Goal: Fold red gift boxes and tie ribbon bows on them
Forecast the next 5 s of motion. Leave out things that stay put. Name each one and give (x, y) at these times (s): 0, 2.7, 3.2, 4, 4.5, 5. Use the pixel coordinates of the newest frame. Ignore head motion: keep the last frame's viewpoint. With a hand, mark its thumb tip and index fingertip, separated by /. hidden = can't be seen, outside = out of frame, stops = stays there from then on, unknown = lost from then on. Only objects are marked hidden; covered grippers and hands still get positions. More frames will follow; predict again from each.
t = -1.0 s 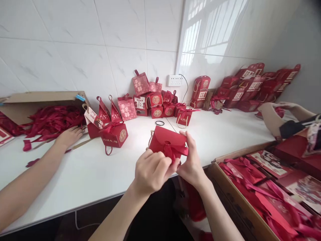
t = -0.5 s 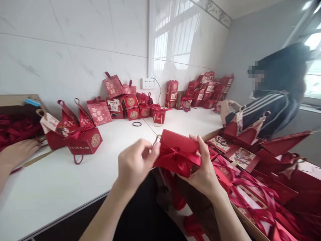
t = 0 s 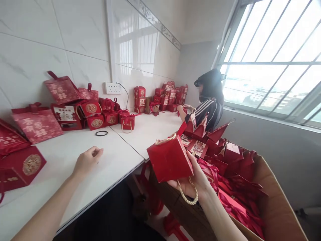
red gift box with bow and gold rope handle: (170, 159) (235, 184) (228, 184) hidden hidden hidden
red gift box with bow and red cord handle: (19, 167) (19, 167) (19, 167) (19, 167) (19, 167) (69, 146)
right hand: (182, 150)/(171, 156) (238, 193)/(241, 175) (228, 178)/(226, 172) (134, 162)/(133, 167) (36, 178)/(38, 168) (64, 160)/(83, 132)

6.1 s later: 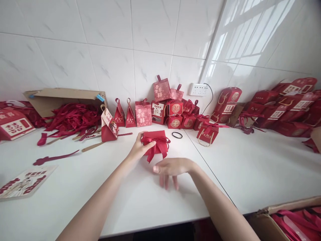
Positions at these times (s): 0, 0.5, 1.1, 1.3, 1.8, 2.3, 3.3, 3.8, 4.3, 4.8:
left hand: (156, 141)/(149, 134) (156, 143)/(149, 135) (157, 142)/(149, 135) (155, 141)/(148, 136) (156, 141)/(148, 135) (156, 141)/(145, 131) (146, 142)/(144, 139) (155, 144)/(151, 135) unknown
right hand: (149, 168)/(156, 175) (142, 153)/(144, 169) (156, 171)/(161, 179) (163, 155)/(165, 163) (166, 162)/(168, 167) (159, 142)/(162, 143) (166, 136)/(168, 141) (165, 139)/(169, 143) (179, 134)/(176, 147) (142, 159)/(147, 169)

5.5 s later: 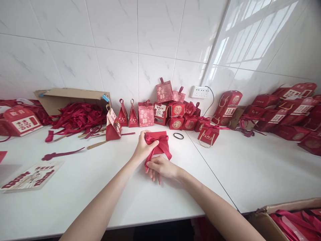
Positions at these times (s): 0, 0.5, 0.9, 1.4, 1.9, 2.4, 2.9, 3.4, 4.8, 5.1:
left hand: (157, 141)/(150, 133) (157, 140)/(150, 133) (157, 140)/(150, 133) (157, 140)/(149, 134) (152, 137)/(149, 142) (151, 136)/(147, 141) (149, 136)/(146, 140) (149, 135)/(146, 140) (159, 142)/(153, 133) (159, 142)/(153, 134)
right hand: (142, 165)/(147, 174) (165, 151)/(171, 161) (166, 150)/(174, 155) (164, 139)/(168, 143) (164, 139)/(169, 143) (166, 138)/(172, 142) (167, 137)/(174, 142) (151, 154)/(158, 162) (148, 164)/(154, 169) (145, 169)/(153, 175)

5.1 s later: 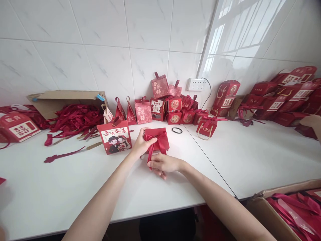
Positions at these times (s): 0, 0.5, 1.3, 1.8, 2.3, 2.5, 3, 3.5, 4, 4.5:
left hand: (157, 138)/(150, 130) (158, 137)/(151, 130) (158, 138)/(148, 128) (150, 133)/(148, 137) (149, 134)/(147, 137) (148, 134)/(147, 137) (149, 134)/(146, 140) (152, 136)/(147, 127) (155, 136)/(148, 127) (155, 136)/(148, 129)
right hand: (144, 165)/(153, 170) (164, 157)/(168, 162) (161, 135)/(166, 137) (163, 133)/(169, 136) (164, 132)/(170, 136) (165, 132)/(170, 135) (168, 130)/(171, 135) (165, 131)/(169, 136) (157, 147)/(166, 153) (152, 159)/(156, 166)

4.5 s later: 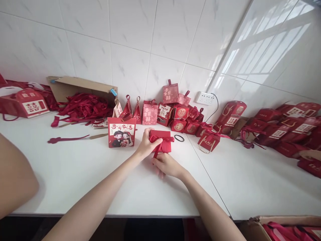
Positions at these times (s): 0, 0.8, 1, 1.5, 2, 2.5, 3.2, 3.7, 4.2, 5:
red gift box with bow and red cord handle: (160, 142) (160, 143) (160, 142) (160, 142) (163, 144) (163, 142) (162, 142) (162, 142) (163, 140) (167, 137)
left hand: (160, 138)/(154, 130) (161, 140)/(154, 131) (161, 140)/(154, 131) (161, 140)/(154, 131) (164, 141)/(156, 131) (158, 137)/(155, 139) (155, 134)/(153, 136) (157, 135)/(153, 136) (154, 143)/(156, 133) (166, 147)/(165, 148)
right hand: (152, 160)/(155, 168) (146, 164)/(149, 172) (144, 165)/(148, 174) (148, 170)/(153, 177) (169, 138)/(175, 147) (171, 136)/(176, 145) (174, 136)/(173, 143) (161, 153)/(170, 130) (161, 151)/(174, 128) (162, 148)/(181, 128)

